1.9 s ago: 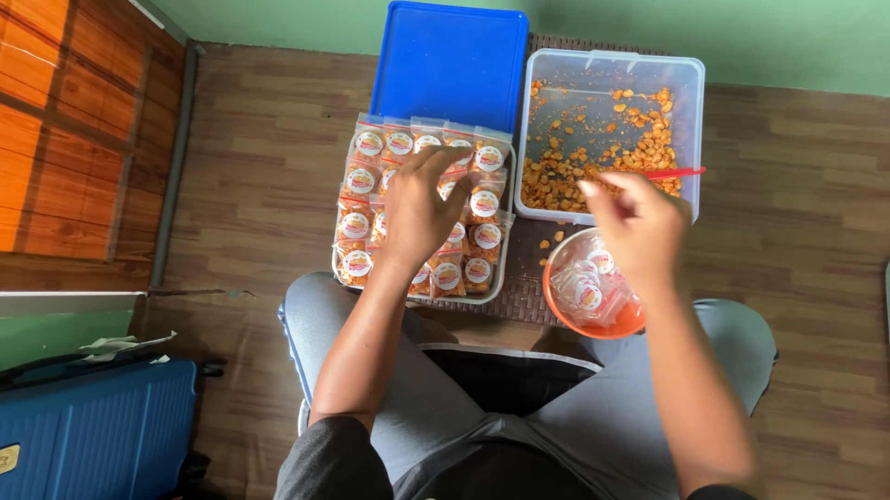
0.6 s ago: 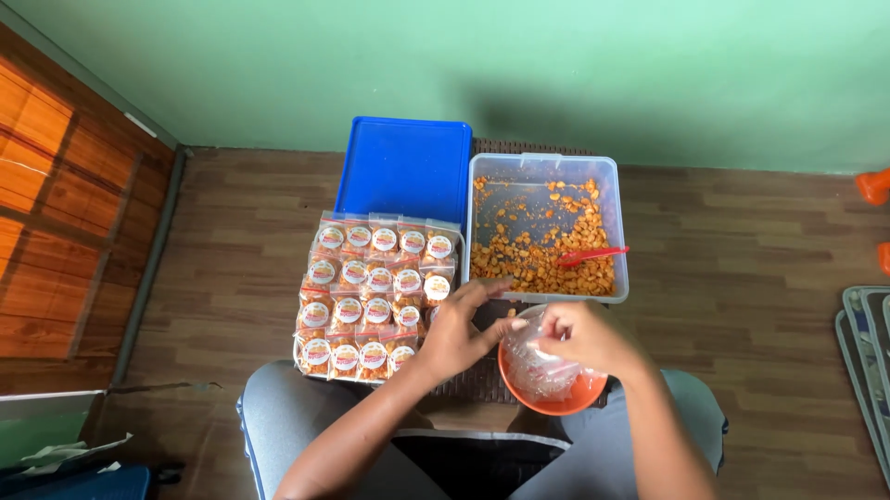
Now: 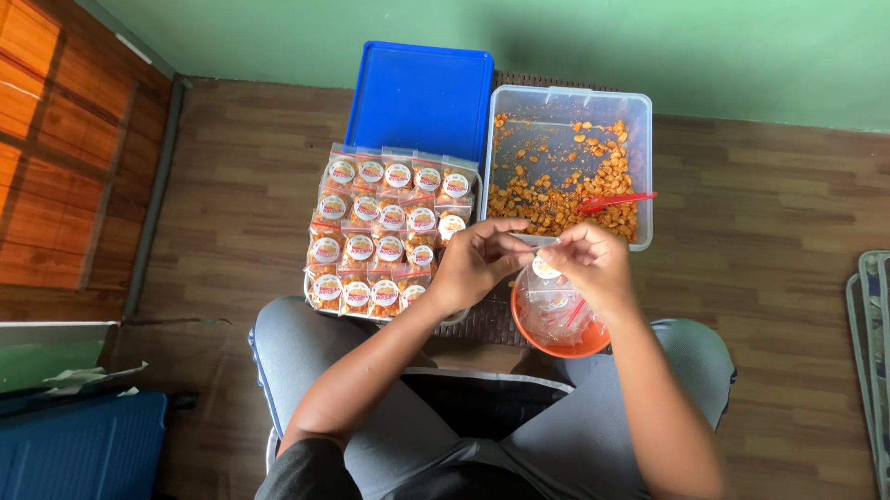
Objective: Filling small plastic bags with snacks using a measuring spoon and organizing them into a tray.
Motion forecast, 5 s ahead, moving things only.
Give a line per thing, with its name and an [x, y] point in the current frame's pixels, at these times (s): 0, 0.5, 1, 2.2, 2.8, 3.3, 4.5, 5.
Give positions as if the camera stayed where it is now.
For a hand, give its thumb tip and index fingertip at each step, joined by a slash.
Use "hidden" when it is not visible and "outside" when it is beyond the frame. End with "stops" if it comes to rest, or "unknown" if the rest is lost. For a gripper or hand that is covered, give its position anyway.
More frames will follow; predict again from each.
small zip bag with round sticker: [545, 261] [523, 226] [533, 236] [535, 269] [528, 284] [524, 274] [535, 281] [526, 286]
left hand: [533, 261]/[530, 221] [504, 222]/[492, 200] [516, 233]/[499, 192] [519, 259]/[530, 246] [529, 307]/[545, 260] [538, 295]/[536, 266] [543, 290]/[544, 270] [538, 292]/[546, 271]
right hand: [541, 251]/[556, 243] [536, 257]/[535, 255] [554, 256]/[553, 260] [537, 271]/[549, 280] [537, 279]/[544, 290] [522, 273]/[527, 273] [531, 278]/[529, 267] [518, 284]/[526, 271]

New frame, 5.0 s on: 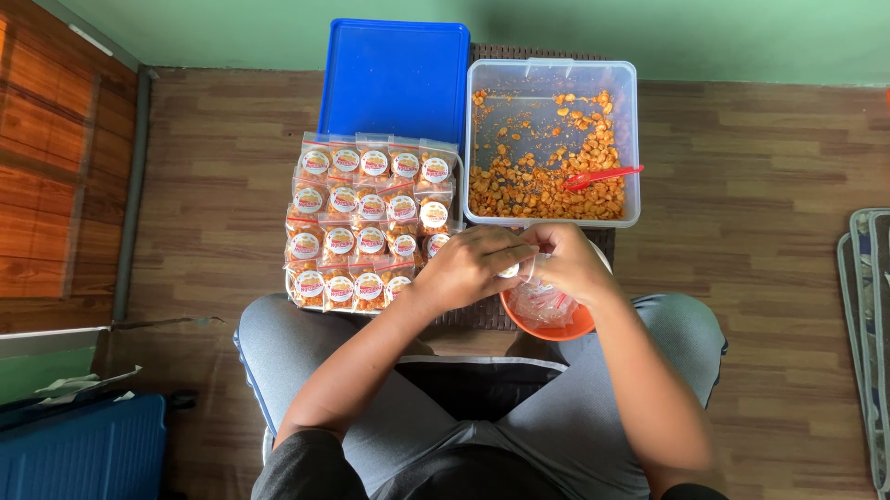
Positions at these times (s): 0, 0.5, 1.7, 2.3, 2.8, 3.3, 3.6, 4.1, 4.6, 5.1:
red measuring spoon: [602, 175] [602, 175] [599, 177] [614, 112] [612, 147] [551, 198] [594, 146] [540, 189] [527, 186] [525, 198]
small zip bag with round sticker: [515, 268] [512, 266] [477, 227] [461, 214] [464, 214] [468, 219] [467, 214] [465, 209] stops
left hand: [527, 274]/[534, 252] [529, 285]/[534, 248] [501, 243]/[494, 208] [486, 227]/[475, 195] [488, 229]/[476, 196] [494, 233]/[482, 200] [491, 229]/[479, 196] [488, 224]/[478, 184] [487, 215]/[474, 178] [487, 215]/[473, 178]
right hand: [507, 265]/[515, 252] [517, 262]/[521, 253] [620, 166]/[642, 163] [618, 122]/[627, 129] [638, 156]/[632, 174] [570, 197]/[560, 201] [609, 153]/[603, 156] [555, 186]/[549, 181] [550, 178]/[537, 179] [541, 192]/[533, 191]

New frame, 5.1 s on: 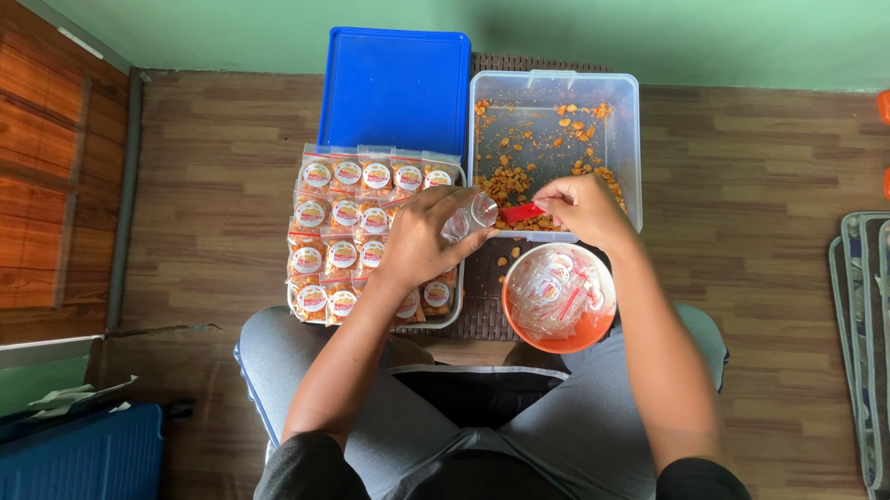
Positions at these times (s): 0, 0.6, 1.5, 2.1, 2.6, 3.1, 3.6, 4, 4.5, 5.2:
red measuring spoon: [528, 211] [559, 177] [554, 171] [585, 152] [583, 157] [550, 194] [545, 197] [558, 179] [567, 161] [550, 164]
small zip bag with round sticker: [469, 218] [482, 208] [509, 189] [519, 174] [457, 172] [459, 173] [477, 183] [483, 191] [499, 191] [495, 186]
left hand: [492, 229]/[478, 193] [499, 217]/[487, 185] [534, 197]/[527, 166] [534, 180]/[539, 155] [442, 176]/[463, 141] [469, 188]/[459, 144] [495, 200]/[482, 164] [504, 201]/[489, 169] [526, 198]/[504, 168] [510, 192]/[497, 158]
right hand: [543, 203]/[535, 201] [594, 169]/[590, 164] [576, 150]/[570, 145] [639, 138]/[631, 137] [604, 150]/[610, 135] [567, 175]/[563, 168] [563, 175]/[562, 174] [585, 155]/[585, 154] [607, 136]/[609, 133] [584, 161]/[585, 155]

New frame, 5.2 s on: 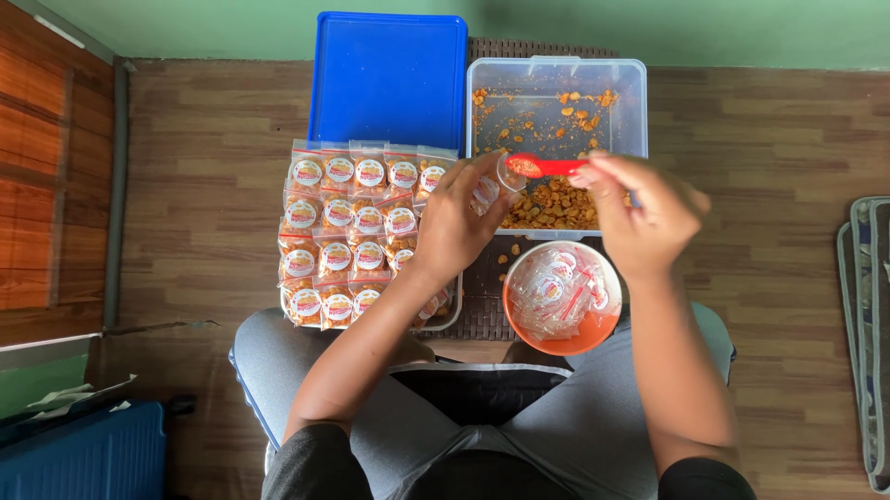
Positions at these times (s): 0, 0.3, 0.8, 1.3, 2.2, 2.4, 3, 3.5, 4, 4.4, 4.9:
red measuring spoon: [552, 167] [594, 125] [527, 167] [514, 190] [562, 162] [561, 163] [538, 172] [552, 168] [554, 176] [604, 141] [529, 182]
small zip bag with round sticker: [494, 186] [482, 162] [447, 181] [462, 175] [478, 187] [483, 187] [486, 183] [485, 182] [493, 188] [481, 197] [469, 192]
left hand: [509, 192]/[496, 156] [491, 185]/[486, 140] [422, 184]/[456, 136] [465, 203]/[466, 143] [503, 197]/[483, 166] [509, 196]/[486, 165] [514, 195]/[489, 159] [510, 190]/[491, 156] [511, 203]/[504, 165] [472, 204]/[496, 166] [446, 180]/[491, 151]
right hand: [589, 163]/[591, 157] [658, 117]/[665, 111] [556, 157]/[547, 153] [536, 177]/[531, 179] [607, 148]/[604, 145] [606, 148]/[604, 144] [557, 182]/[547, 169] [576, 179]/[570, 168] [591, 185]/[586, 182] [658, 127]/[660, 111] [553, 168]/[547, 167]

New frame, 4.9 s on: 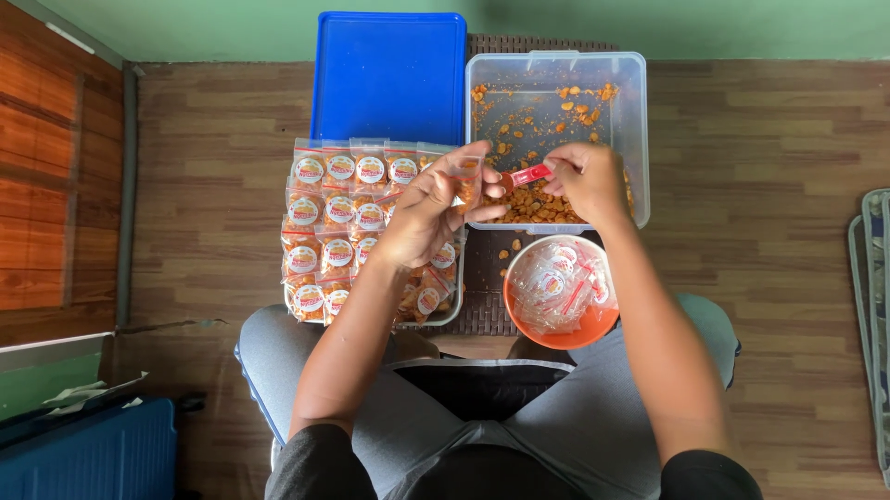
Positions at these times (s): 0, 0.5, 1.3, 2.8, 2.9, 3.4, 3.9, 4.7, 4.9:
red measuring spoon: [527, 175] [511, 196] [578, 144] [602, 164] [612, 162] stops
small zip bag with round sticker: [466, 185] [471, 184] [483, 184] [502, 208] [501, 205] [510, 206] [528, 208] [523, 212] [517, 215]
left hand: [443, 173]/[488, 145] [476, 195]/[487, 158] [502, 200]/[494, 159] [536, 231]/[509, 190] [533, 224]/[511, 184] [533, 228]/[519, 165] [519, 209]/[534, 185] [510, 204]/[525, 192] [505, 201]/[514, 200]
right hand: [553, 162]/[546, 161] [541, 172]/[531, 177] [630, 134]/[623, 129] [604, 148]/[620, 124] [547, 203]/[548, 178] [521, 213]/[516, 186] [531, 208]/[531, 194] [538, 200]/[529, 201] [533, 207]/[524, 210]

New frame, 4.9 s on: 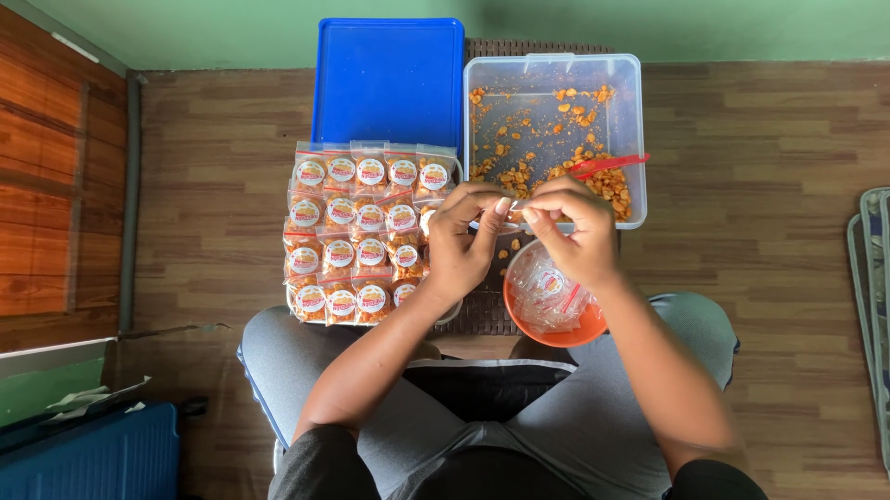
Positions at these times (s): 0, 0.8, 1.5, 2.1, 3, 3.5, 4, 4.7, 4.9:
small zip bag with round sticker: [515, 214] [506, 216] [472, 250] [447, 269] [435, 298] stops
small zip bag with round sticker: hidden hidden hidden hidden hidden hidden [560, 289] [553, 249] [548, 259]
left hand: [503, 201]/[512, 200] [501, 199]/[502, 204] [450, 302]/[436, 271] [421, 298]/[407, 292] [407, 298]/[409, 290] [421, 304]/[415, 294] [474, 324]/[471, 315] [537, 283]/[513, 230] [535, 279]/[522, 241]
right hand: [530, 207]/[522, 210] [515, 219]/[513, 199] [480, 245]/[487, 206] [455, 265]/[458, 239] [446, 303]/[433, 279] [554, 292]/[555, 270] [565, 291]/[568, 281] [549, 250]/[548, 255] [545, 255]/[551, 245]

